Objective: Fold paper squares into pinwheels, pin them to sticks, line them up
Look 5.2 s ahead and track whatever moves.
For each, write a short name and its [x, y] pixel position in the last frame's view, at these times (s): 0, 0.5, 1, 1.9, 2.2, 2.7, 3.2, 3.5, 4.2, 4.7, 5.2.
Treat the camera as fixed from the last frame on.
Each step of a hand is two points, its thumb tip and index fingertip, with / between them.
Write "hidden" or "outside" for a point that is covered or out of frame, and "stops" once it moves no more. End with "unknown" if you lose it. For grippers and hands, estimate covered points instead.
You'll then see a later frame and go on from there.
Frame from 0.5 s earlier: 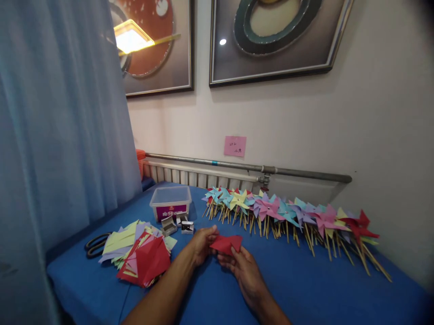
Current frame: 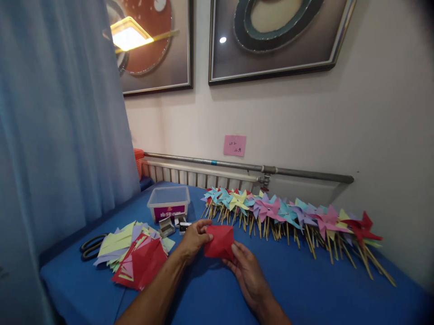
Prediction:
red paper pinwheel sheet: [220, 242] [237, 250] [227, 257] [232, 257] [232, 255] [227, 255] [224, 256] [224, 259] [221, 262] [221, 261] [228, 257]
left hand: [216, 235]/[213, 221] [234, 264]/[240, 247] [217, 242]/[215, 244] [220, 252]/[225, 256] [220, 251]/[226, 254] [225, 248]/[217, 248] [224, 246]/[214, 248] [226, 246]/[214, 249] [221, 252]/[216, 253] [225, 246]/[217, 250] [225, 250]/[218, 252]
right hand: [233, 241]/[228, 239] [249, 238]/[230, 238] [228, 246]/[225, 244] [231, 245]/[227, 247] [226, 248]/[226, 245] [222, 250]/[224, 246] unknown

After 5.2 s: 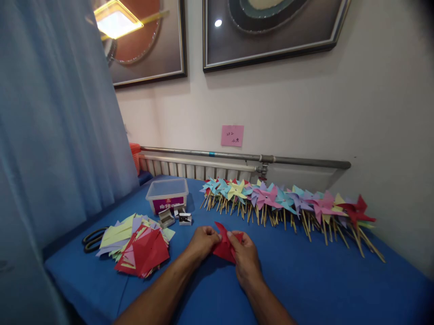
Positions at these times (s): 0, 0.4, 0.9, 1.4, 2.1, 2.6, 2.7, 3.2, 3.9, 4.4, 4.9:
red paper pinwheel sheet: [226, 244] [225, 244] [222, 244] [223, 242] [225, 243] [222, 244] [221, 246] [221, 245] [222, 245] [224, 253] [222, 242]
left hand: [223, 237]/[216, 240] [223, 239]/[217, 240] [221, 237]/[214, 237] [223, 232]/[215, 236] [224, 233]/[215, 237] [223, 236]/[214, 238] [223, 236]/[214, 238] [224, 235]/[214, 240] [223, 238]/[216, 240] [227, 246]/[219, 247] [224, 233]/[216, 236]
right hand: [227, 231]/[232, 235] [227, 230]/[230, 236] [226, 230]/[224, 231] [222, 234]/[225, 231] [223, 232]/[225, 232] [230, 229]/[227, 231] [225, 231]/[227, 231] [223, 232]/[228, 232] [226, 230]/[226, 231] [221, 231]/[224, 230] [229, 230]/[226, 233]

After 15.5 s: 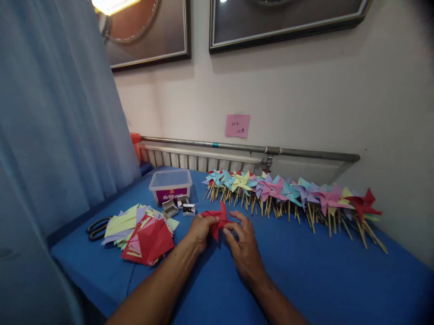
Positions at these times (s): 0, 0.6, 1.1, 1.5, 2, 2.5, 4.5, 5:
red paper pinwheel sheet: [219, 219] [224, 220] [225, 220] [227, 228] [228, 227] [229, 227] stops
left hand: [220, 220]/[218, 220] [226, 223]/[225, 220] [228, 223]/[226, 222] [231, 229]/[231, 228] [229, 226]/[220, 229] [231, 227]/[220, 229] unknown
right hand: [225, 228]/[221, 228] [230, 225]/[230, 232] [230, 224]/[231, 229] [227, 224]/[226, 225] [229, 224]/[227, 226] [227, 224]/[226, 225] [232, 223]/[231, 225] [231, 223]/[230, 225]

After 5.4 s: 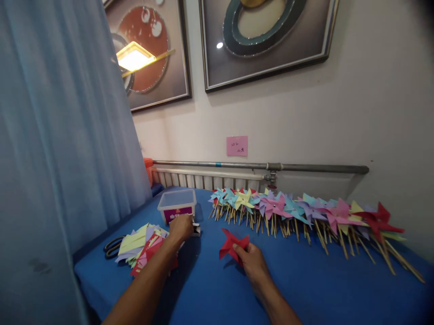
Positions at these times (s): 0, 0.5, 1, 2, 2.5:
small metal pin: hidden [208, 259] [208, 257] [218, 235] [236, 242]
left hand: [190, 225]/[190, 226] [203, 255]/[206, 259] [206, 256]/[207, 264] [217, 232]/[217, 238] [236, 241]/[236, 245]

